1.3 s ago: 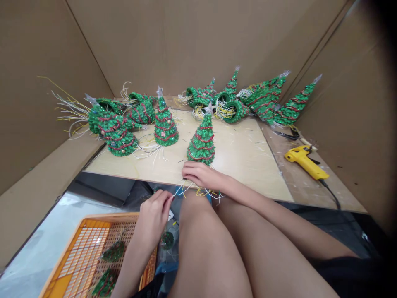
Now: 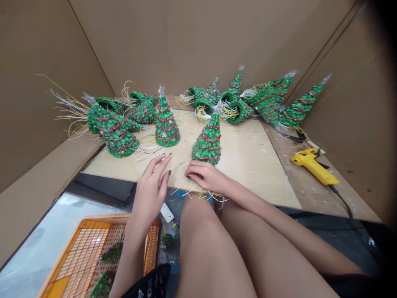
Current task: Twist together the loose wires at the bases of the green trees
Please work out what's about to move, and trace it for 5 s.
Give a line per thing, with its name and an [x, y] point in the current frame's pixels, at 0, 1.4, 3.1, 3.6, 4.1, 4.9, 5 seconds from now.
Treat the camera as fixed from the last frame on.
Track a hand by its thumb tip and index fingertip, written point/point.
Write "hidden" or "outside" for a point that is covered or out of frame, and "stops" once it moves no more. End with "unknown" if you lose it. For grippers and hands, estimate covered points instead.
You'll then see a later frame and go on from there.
green miniature Christmas tree with red garland: [208, 142] [208, 142] [208, 142] [217, 137] [224, 133] [226, 137] [226, 138]
bunch of white and yellow tree wires: [198, 191] [201, 185] [204, 177] [204, 177] [213, 174] stops
left hand: [170, 171]/[174, 155] [185, 173]/[187, 172] [189, 167]/[193, 159] [184, 164]/[185, 156] [188, 168]/[195, 157] [183, 183]/[187, 170] [187, 178]/[188, 163]
right hand: [189, 173]/[186, 177] [194, 170]/[184, 169] [208, 157]/[212, 139] unknown

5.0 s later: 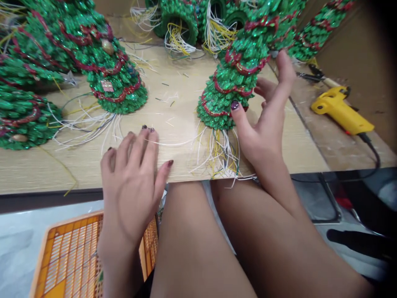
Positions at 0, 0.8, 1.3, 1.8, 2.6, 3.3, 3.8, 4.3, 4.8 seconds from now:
bunch of white and yellow tree wires: [218, 151] [211, 156] [213, 151] [220, 158] [216, 156] [216, 154] [216, 155] [220, 151] [225, 153]
left hand: [170, 165]/[168, 139] [188, 170]/[194, 169] [163, 151]/[169, 138] [215, 164]/[214, 161] [211, 159]/[212, 152] [212, 154]/[211, 152] [209, 152]/[213, 155] [187, 149]/[193, 154] [212, 157]/[222, 154]
right hand: [233, 104]/[272, 46] [210, 156]/[207, 156] [217, 141]/[210, 148] [225, 157]/[220, 155] [219, 148]/[216, 155] [219, 150]/[219, 153] [220, 149]/[219, 155] [225, 142]/[223, 149] [228, 138]/[223, 146]

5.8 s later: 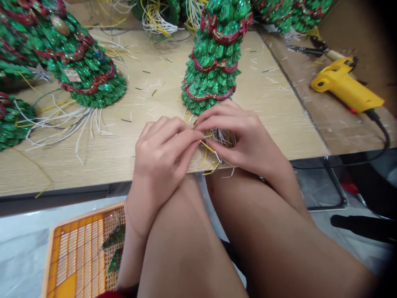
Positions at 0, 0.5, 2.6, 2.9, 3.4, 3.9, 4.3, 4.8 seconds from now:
bunch of white and yellow tree wires: [209, 144] [207, 140] [200, 149] [201, 150] [199, 145] [214, 140] [228, 138] [237, 144]
left hand: [199, 140]/[206, 141] [186, 140]/[200, 137] [193, 151]/[186, 140] [187, 151]/[187, 142] [178, 143]/[182, 142] [141, 108]/[137, 80] [212, 144]/[214, 136] [232, 142]/[223, 144]
right hand: [203, 137]/[195, 138] [209, 129]/[203, 133] [195, 132]/[204, 135] [199, 136]/[205, 142] [202, 129]/[199, 135] [229, 108]/[218, 104] [253, 104]/[243, 101] [255, 134]/[249, 123]

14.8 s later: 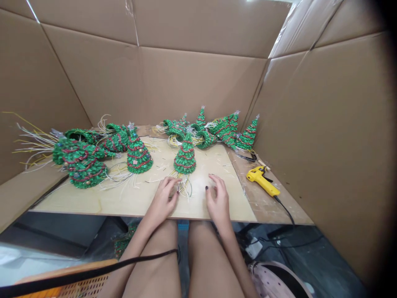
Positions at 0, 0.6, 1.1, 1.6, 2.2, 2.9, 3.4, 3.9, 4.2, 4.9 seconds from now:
left hand: [176, 191]/[184, 181] [179, 190]/[183, 188] [179, 192]/[184, 187] [180, 194]/[188, 184] [183, 195]/[188, 184] [184, 195]/[187, 182] [183, 196]/[185, 180] [180, 194]/[182, 183] [181, 192]/[185, 182] [185, 193]/[187, 183]
right hand: [210, 189]/[208, 175] [192, 190]/[189, 188] [190, 182]/[188, 183] [194, 184]/[189, 184] [192, 182]/[186, 181] [198, 182]/[192, 181] [191, 185]/[182, 180] [191, 186]/[183, 181] stops

